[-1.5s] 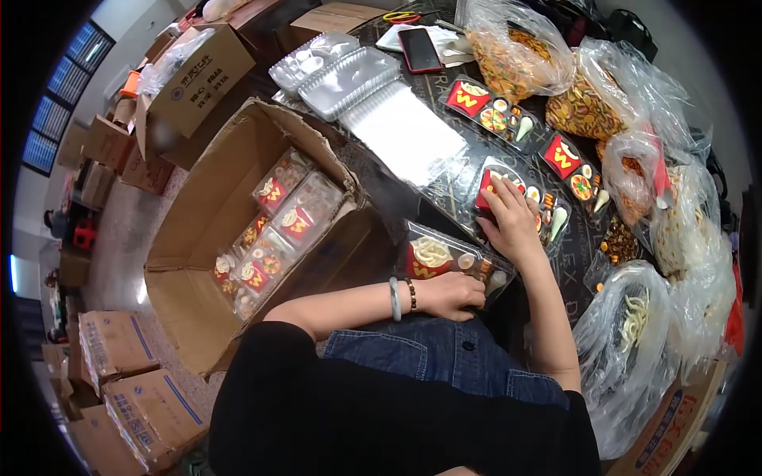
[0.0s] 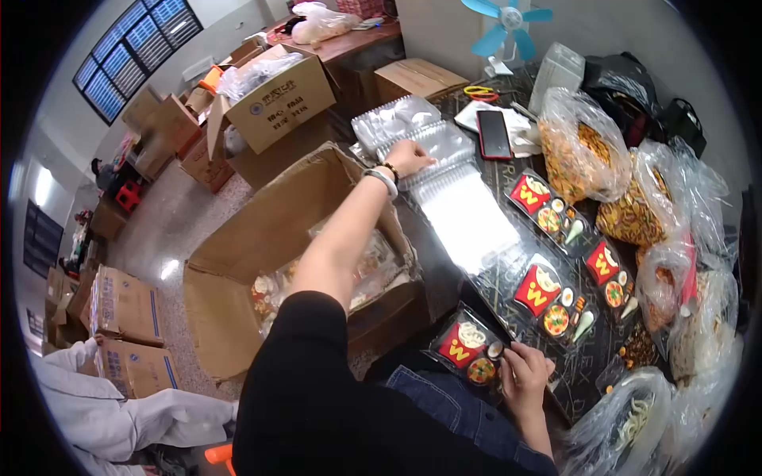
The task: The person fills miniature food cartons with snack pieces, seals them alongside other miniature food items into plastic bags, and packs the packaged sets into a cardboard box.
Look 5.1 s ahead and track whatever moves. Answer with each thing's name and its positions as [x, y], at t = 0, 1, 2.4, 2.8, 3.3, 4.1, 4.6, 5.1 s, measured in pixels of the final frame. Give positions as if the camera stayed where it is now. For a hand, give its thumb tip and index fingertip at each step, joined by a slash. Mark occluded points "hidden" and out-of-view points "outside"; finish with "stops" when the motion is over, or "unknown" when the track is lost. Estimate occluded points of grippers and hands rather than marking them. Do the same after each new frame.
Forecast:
miniature food tray with red fries carton: [555, 303] [555, 303] [552, 298] [553, 297] [551, 292] [510, 279] [516, 280] [523, 305]
clear plastic tray lid: [429, 151] [460, 167] [556, 295] [556, 297] [554, 291] [516, 278] [521, 280] [529, 306]
clear self-seal plastic bag: [468, 218] [468, 218] [468, 218] [469, 217] [473, 223] [469, 221] [482, 239] [523, 303]
left hand: [434, 162]/[423, 162] [441, 143]/[452, 138] [476, 266]/[488, 248] [481, 243]/[481, 232] [465, 242]/[488, 230] [463, 252]/[496, 234] [481, 278]/[519, 253] [531, 366]/[575, 358]
right hand: [507, 363]/[510, 352] [550, 359]/[557, 350] [527, 321]/[557, 276] [528, 320]/[558, 276] [530, 317]/[557, 272] [493, 296]/[510, 249] [545, 299]/[578, 283] [550, 339]/[570, 319]

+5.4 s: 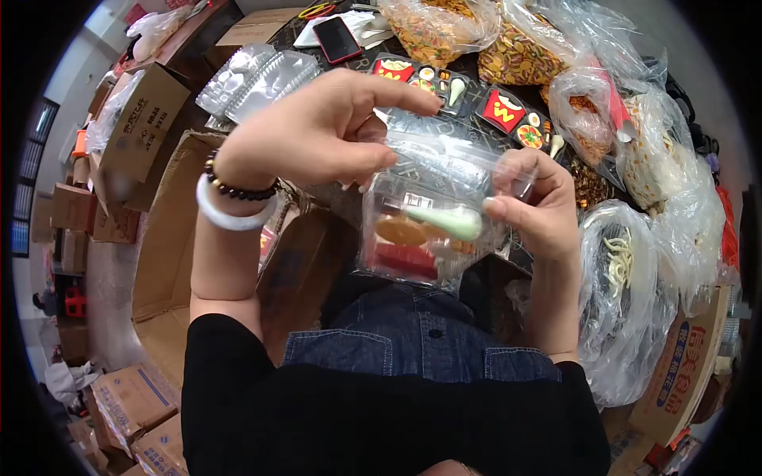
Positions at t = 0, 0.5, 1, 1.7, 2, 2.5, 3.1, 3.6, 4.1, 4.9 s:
miniature food tray with red fries carton: [419, 232] [418, 228] [425, 230] [430, 230] [430, 231] [432, 228] [424, 234] [418, 257] stops
miniature food tray with red fries carton: [522, 124] [522, 124] [522, 124] [522, 124] [522, 124] [522, 124] [522, 124] [522, 124] [522, 124] [517, 140]
clear plastic tray lid: [419, 232] [418, 228] [425, 230] [430, 231] [430, 231] [432, 229] [423, 234] [416, 256] stops
clear self-seal plastic bag: [426, 208] [417, 215] [426, 216] [431, 217] [430, 219] [435, 216] [424, 233] [419, 257] stops
left hand: [383, 160]/[434, 121] [413, 148]/[423, 148] [403, 156]/[417, 148] [410, 151]/[423, 150] [415, 149]/[429, 149] [407, 147]/[418, 144] [395, 179]/[397, 166] [444, 311]/[460, 289] [385, 170]/[383, 158] [275, 96]/[265, 103]
right hand: [485, 207]/[497, 180] [425, 157]/[422, 142] [566, 120]/[556, 118] [486, 114]/[481, 117] [417, 147]/[419, 138] [541, 141]/[538, 145] [475, 207]/[467, 206] [647, 413]/[644, 399] [632, 420]/[636, 426] [493, 165]/[510, 109]

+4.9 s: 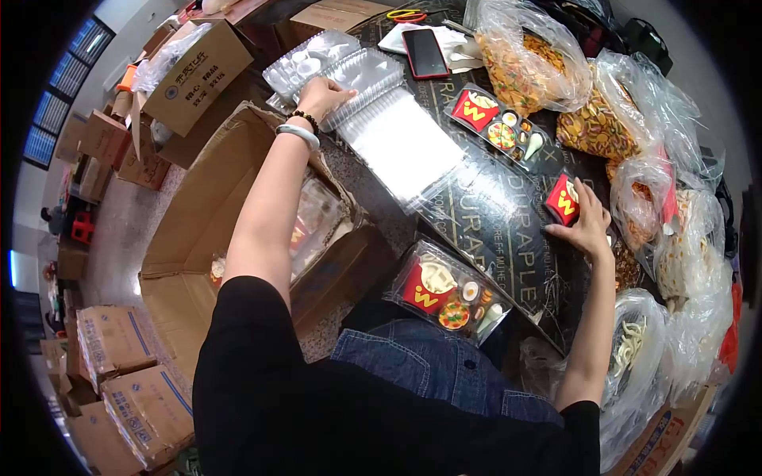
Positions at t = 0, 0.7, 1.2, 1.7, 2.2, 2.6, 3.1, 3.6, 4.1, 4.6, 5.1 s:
miniature food tray with red fries carton: [576, 212] [520, 240] [538, 247] [527, 243] [528, 240] [525, 236] [526, 235] [520, 223] [480, 221] [463, 196] [486, 217]
clear plastic tray lid: [361, 86] [353, 84] [552, 213] [527, 233] [527, 234] [523, 230] [524, 229] [519, 218] [479, 217] [463, 194] [485, 214]
clear self-seal plastic bag: hidden hidden hidden [421, 154] [421, 154] [410, 147] [410, 148] [408, 148] [408, 148] [407, 145] [428, 174]
left hand: [352, 95]/[340, 100] [353, 99]/[345, 95] [529, 193]/[542, 178] [501, 202]/[497, 178] [468, 191]/[468, 165] [422, 191]/[421, 185] [417, 187]/[441, 165] [410, 165]/[421, 148] [404, 162]/[422, 139] [407, 194]/[450, 161] [450, 217]/[484, 184]
right hand: [550, 231]/[579, 181] [498, 275]/[530, 212] [628, 258]/[648, 239] [503, 278]/[529, 213] [483, 256]/[516, 203] [482, 256]/[514, 204] [481, 253]/[514, 202] [494, 250]/[507, 195] [460, 246]/[460, 186] [425, 210]/[451, 159] [520, 238]/[519, 233]

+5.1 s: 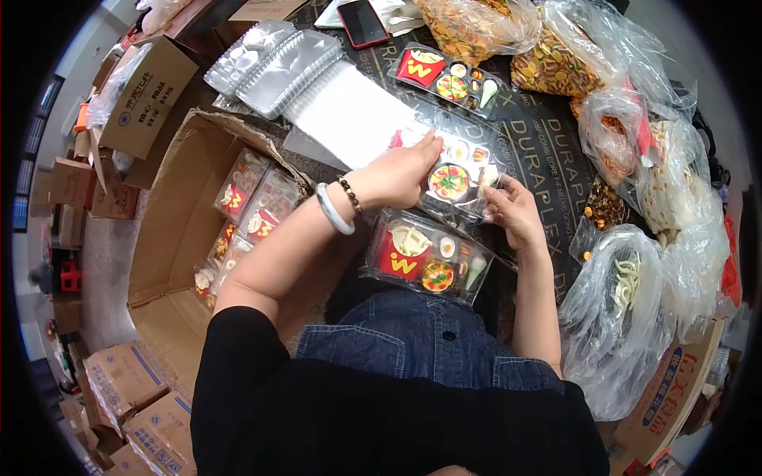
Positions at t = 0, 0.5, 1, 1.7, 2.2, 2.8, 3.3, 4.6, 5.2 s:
miniature food tray with red fries carton: [446, 170] [466, 178] [456, 169] [454, 159] [447, 158] [457, 270] [447, 244] [450, 251] [446, 270]
clear plastic tray lid: [446, 168] [464, 175] [455, 166] [453, 155] [445, 156] [453, 266] [446, 243] [449, 251] [445, 268]
clear self-seal plastic bag: [375, 137] [407, 156] [426, 155] [429, 146] [453, 161] [464, 245] [449, 231] [450, 251] [445, 268]
left hand: [409, 177]/[439, 137] [437, 189]/[454, 149] [445, 188]/[455, 147] [465, 198]/[474, 155] [495, 240]/[526, 209] [469, 154]/[478, 118] [439, 154]/[452, 155] [446, 224]/[444, 207] [454, 274]/[456, 250]
right hand: [487, 186]/[487, 182] [489, 197]/[534, 159] [471, 215]/[486, 159] [457, 208]/[484, 151] [495, 205]/[497, 190] [529, 180]/[538, 173] [447, 159]/[442, 142] [509, 234]/[509, 238] [450, 112]/[469, 62]

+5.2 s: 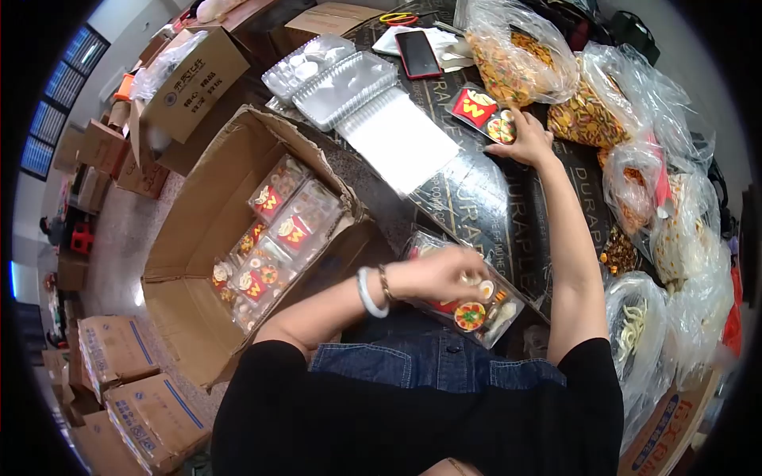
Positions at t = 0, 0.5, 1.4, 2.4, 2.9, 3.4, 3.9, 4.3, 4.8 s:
miniature food tray with red fries carton: [494, 120] [497, 206] [495, 209] [500, 210] [495, 209] [491, 201] [500, 197] stops
clear plastic tray lid: [346, 88] [355, 86] [356, 87] [503, 203] [497, 204] [492, 198] [500, 194] stops
left hand: [479, 300]/[483, 278] [355, 98]/[341, 101] [353, 93]/[342, 100] [347, 66]/[363, 48] [503, 196]/[508, 189] [457, 185]/[449, 162] [421, 184]/[419, 174] [418, 157]/[406, 164] [403, 161]/[408, 145]
right hand: [490, 152]/[512, 107] [500, 254]/[523, 191] [497, 256]/[515, 193] [519, 262]/[536, 236] [505, 264]/[534, 198] [493, 236]/[501, 175] [476, 232]/[490, 174] stops

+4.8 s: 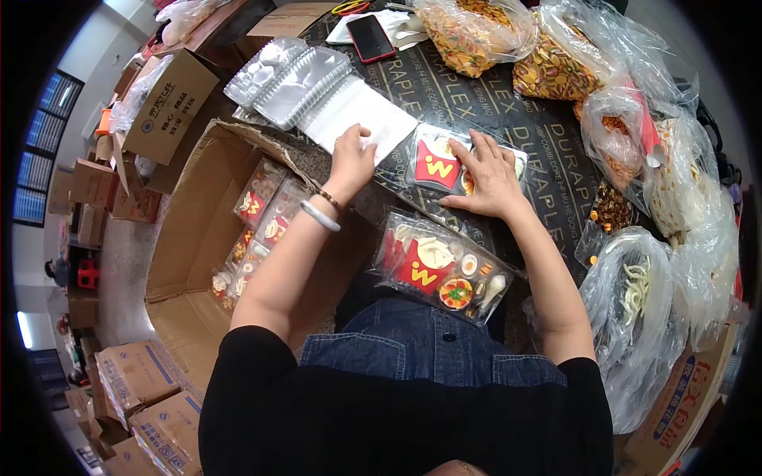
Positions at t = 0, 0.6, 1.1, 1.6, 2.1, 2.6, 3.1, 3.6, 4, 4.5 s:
miniature food tray with red fries carton: [467, 165] [464, 164] [422, 153] [427, 158] [439, 170] [435, 165] [441, 166] [452, 158] [456, 161] [481, 196]
clear plastic tray lid: [467, 162] [464, 160] [422, 151] [427, 155] [439, 168] [434, 163] [441, 164] [452, 156] [456, 159] [482, 196]
clear self-seal plastic bag: [360, 123] [361, 125] [357, 124] [364, 128] [382, 148] [380, 152] [422, 157] [455, 160] [455, 163] [484, 176]
left hand: [364, 145]/[366, 129] [353, 138]/[359, 117] [352, 156]/[382, 126] [382, 175]/[422, 133] [450, 199]/[469, 171] [447, 170]/[434, 156] [480, 189]/[475, 186] [494, 218]/[496, 213] [501, 236]/[508, 222] [453, 182]/[407, 75]
right hand: [448, 203]/[454, 141] [452, 197]/[454, 141] [406, 176]/[406, 124] [473, 178]/[483, 173] [489, 197]/[494, 189] [481, 192]/[487, 184] [481, 203]/[482, 204] [499, 206]/[523, 177] [500, 201]/[505, 177] [541, 133]/[543, 131]

